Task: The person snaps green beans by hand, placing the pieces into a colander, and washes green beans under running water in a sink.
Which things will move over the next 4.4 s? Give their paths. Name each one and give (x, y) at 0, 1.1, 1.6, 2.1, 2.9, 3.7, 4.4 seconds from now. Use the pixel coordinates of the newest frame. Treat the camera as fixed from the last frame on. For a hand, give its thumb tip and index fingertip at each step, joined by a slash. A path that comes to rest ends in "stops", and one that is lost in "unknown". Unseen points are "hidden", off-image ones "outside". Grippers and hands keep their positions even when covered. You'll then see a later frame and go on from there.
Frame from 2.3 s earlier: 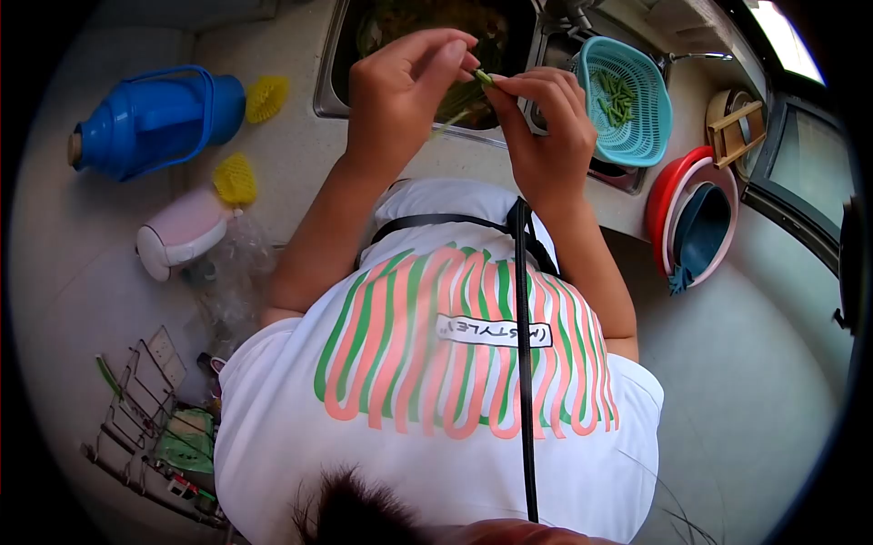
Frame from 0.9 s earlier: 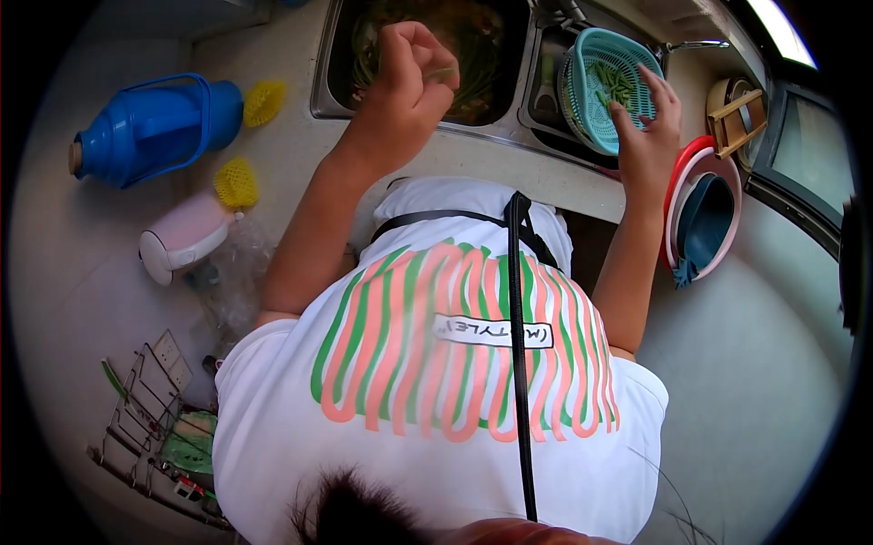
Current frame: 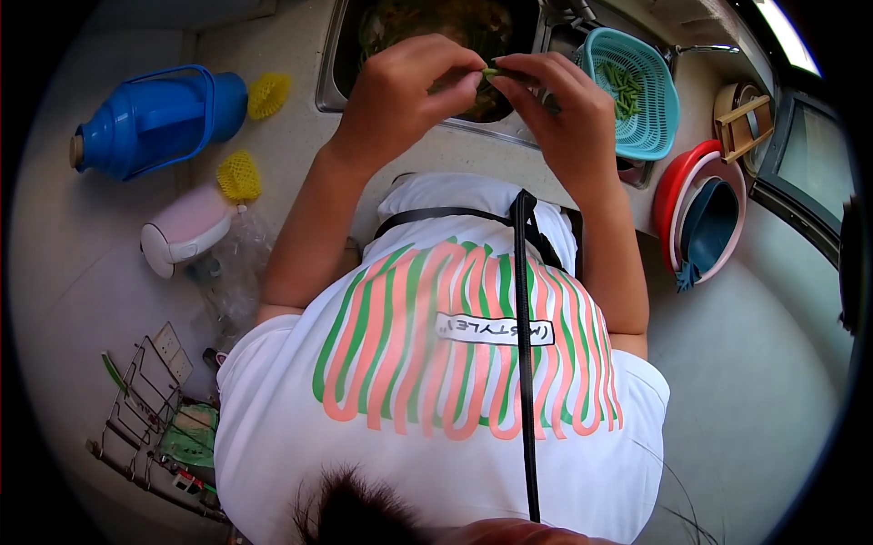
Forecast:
single long green bean: (483, 72) (480, 53) (476, 77) (479, 67) (449, 73) (469, 66) (445, 37)
left hand: (471, 76)/(477, 64) (468, 67)/(493, 31) (484, 84)/(475, 46) (461, 69)/(427, 64) (447, 82)/(450, 38) (456, 77)/(460, 62) (439, 53)/(457, 21)
right hand: (506, 86)/(511, 71) (636, 79)/(650, 59) (523, 93)/(518, 75) (512, 50)/(504, 47) (484, 81)/(481, 62) (492, 78)/(493, 71) (630, 79)/(643, 64)

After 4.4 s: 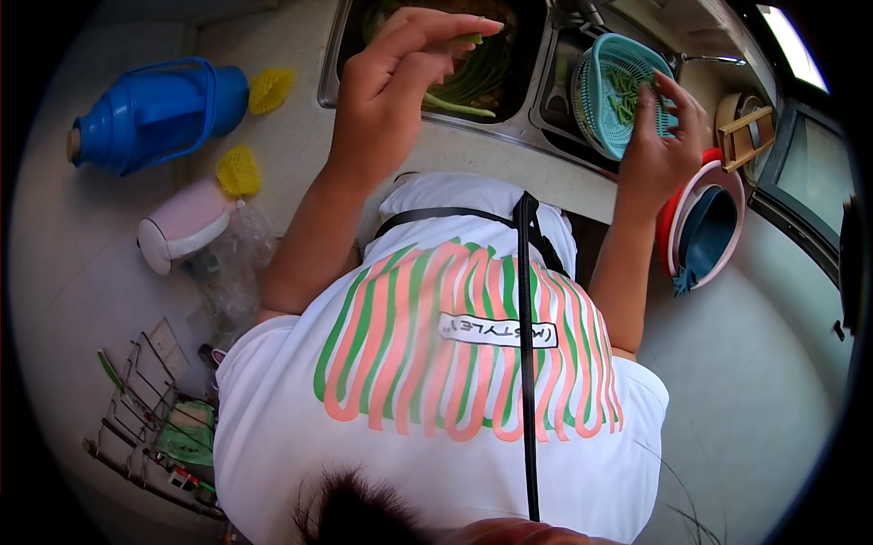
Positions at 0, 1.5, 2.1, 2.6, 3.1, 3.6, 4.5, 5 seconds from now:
single long green bean: (464, 41) (432, 107) (486, 77) (502, 80) (480, 128) (454, 80) (509, 87) (445, 77)
left hand: (457, 56)/(477, 25) (432, 35)/(452, 21) (477, 90)/(487, 35) (490, 94)/(501, 70) (503, 72)/(520, 69) (462, 66)/(487, 34) (498, 91)/(495, 86) (448, 57)/(491, 40)
right hand: (641, 90)/(655, 76) (519, 98)/(521, 76) (660, 95)/(685, 78) (538, 101)/(541, 83) (527, 98)/(544, 86) (637, 112)/(654, 92) (523, 100)/(527, 88) (632, 104)/(656, 89)

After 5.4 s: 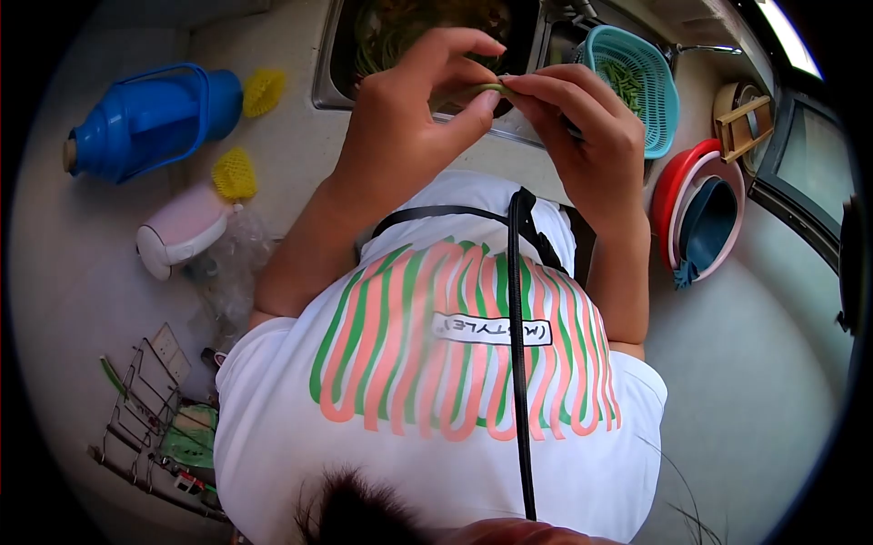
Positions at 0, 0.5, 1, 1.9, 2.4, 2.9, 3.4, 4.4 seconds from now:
single long green bean: (484, 89) (501, 70) (447, 61) (496, 85) (505, 93) (459, 40) (490, 79) (480, 127)
left hand: (490, 101)/(496, 49) (487, 75)/(491, 58) (431, 32)/(461, 14) (485, 97)/(490, 79) (492, 85)/(496, 86) (423, 35)/(455, 31) (469, 91)/(476, 56) (483, 123)/(485, 107)
right hand: (526, 106)/(520, 81) (517, 87)/(523, 74) (544, 85)/(558, 66) (522, 103)/(522, 85) (522, 112)/(525, 92) (620, 101)/(628, 80) (513, 111)/(512, 83) (527, 92)/(515, 107)

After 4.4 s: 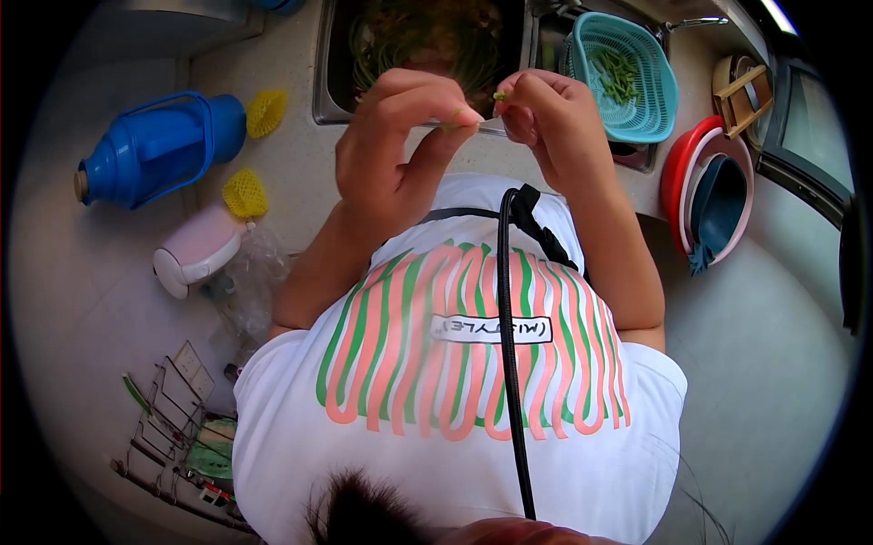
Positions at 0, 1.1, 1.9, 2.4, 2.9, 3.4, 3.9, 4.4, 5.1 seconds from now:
metal faucet handle: (567, 1) (567, 1) (561, 7) (576, 23) hidden hidden hidden hidden hidden
left hand: (461, 121)/(458, 105) (436, 57)/(440, 72) (460, 44)/(454, 33) (441, 104)/(445, 88) (433, 20)/(447, 29) (423, 5)/(445, 12) (425, 15)/(446, 21) (426, 17)/(448, 19) (381, 24)/(396, 17)
right hand: (509, 86)/(500, 102) (634, 87)/(639, 68) (554, 20)/(554, 4) (569, 35)/(568, 17) (457, 14)/(445, 26) (443, 3)/(424, 20) (448, 4)/(432, 15) (551, 21)/(538, 23) (445, 19)/(428, 15)

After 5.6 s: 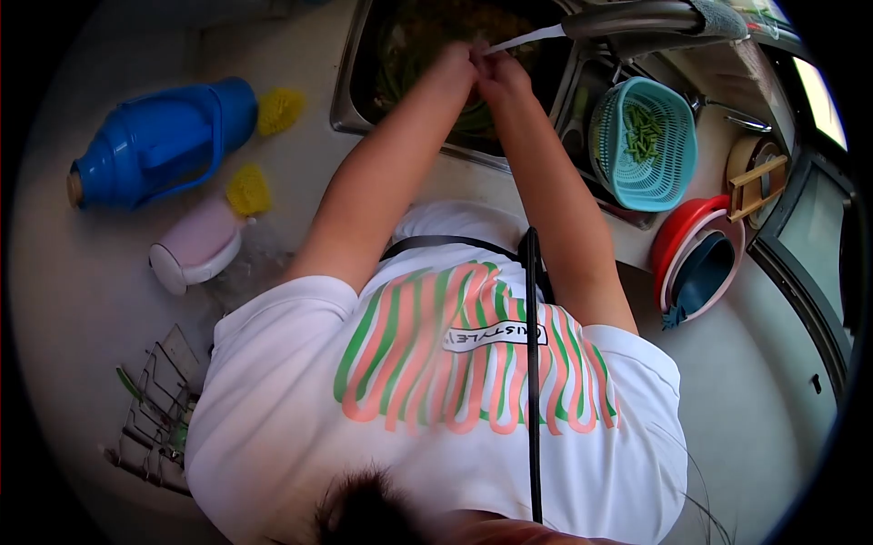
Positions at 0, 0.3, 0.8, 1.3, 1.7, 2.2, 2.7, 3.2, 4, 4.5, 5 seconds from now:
bunch of long green beans: (416, 79) (416, 79) (416, 79) (416, 79) (416, 79) (449, 61) (434, 57) (442, 45) (432, 80) (410, 66) (442, 50)
left hand: (457, 39)/(475, 37) (444, 34)/(466, 33) (443, 29)/(473, 37) (475, 82)/(481, 74) (488, 105)/(487, 98) (491, 94)/(483, 87) (455, 42)/(451, 48) (466, 33)/(478, 51) (447, 47)/(440, 56) (410, 48)/(410, 57) (451, 46)/(456, 46)
right hand: (492, 45)/(484, 41) (483, 54)/(477, 49) (518, 42)/(478, 38) (503, 71)/(486, 72) (525, 120)/(510, 121) (510, 108)/(500, 108) (473, 49)/(458, 52) (485, 51)/(465, 56) (483, 100)/(484, 99) (497, 92)/(494, 94) (464, 58)/(456, 62)

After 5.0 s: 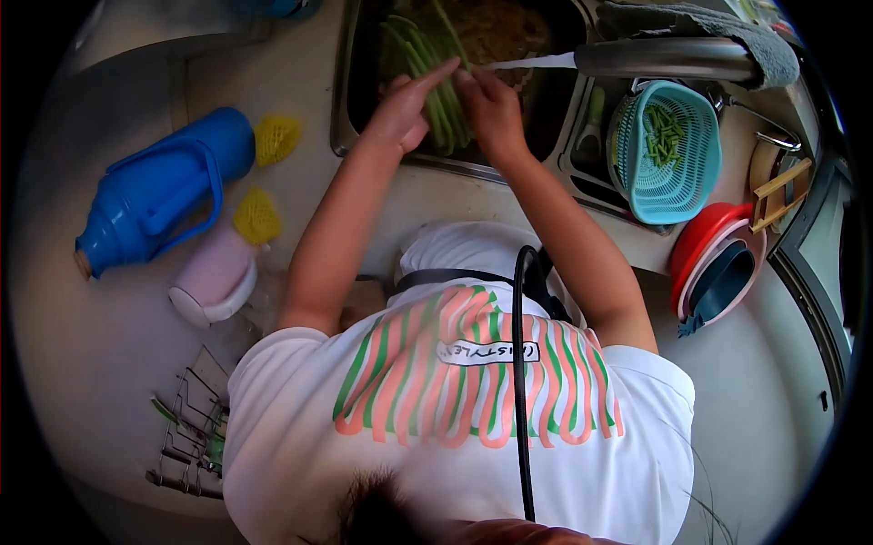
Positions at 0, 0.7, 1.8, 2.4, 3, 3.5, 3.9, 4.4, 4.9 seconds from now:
bunch of long green beans: (434, 89) (464, 81) (495, 71) (514, 84) (430, 143) (467, 133) (461, 124) (456, 100) (456, 99)
metal faucet handle: hidden hidden hidden hidden hidden hidden hidden (615, 79) (588, 71)
left hand: (448, 64)/(454, 60) (478, 80)/(476, 74) (493, 52)/(497, 48) (436, 22)/(437, 14) (356, 129)/(364, 120) (423, 120)/(422, 104) (438, 100)/(426, 101) (431, 91)/(413, 76) (408, 93)/(394, 85)
right hand: (464, 75)/(457, 79) (481, 52)/(476, 45) (517, 108)/(527, 103) (551, 101)/(519, 94) (470, 45)/(455, 46) (517, 32)/(497, 24) (482, 106)/(489, 98) (592, 73)/(593, 64) (566, 85)/(550, 66)

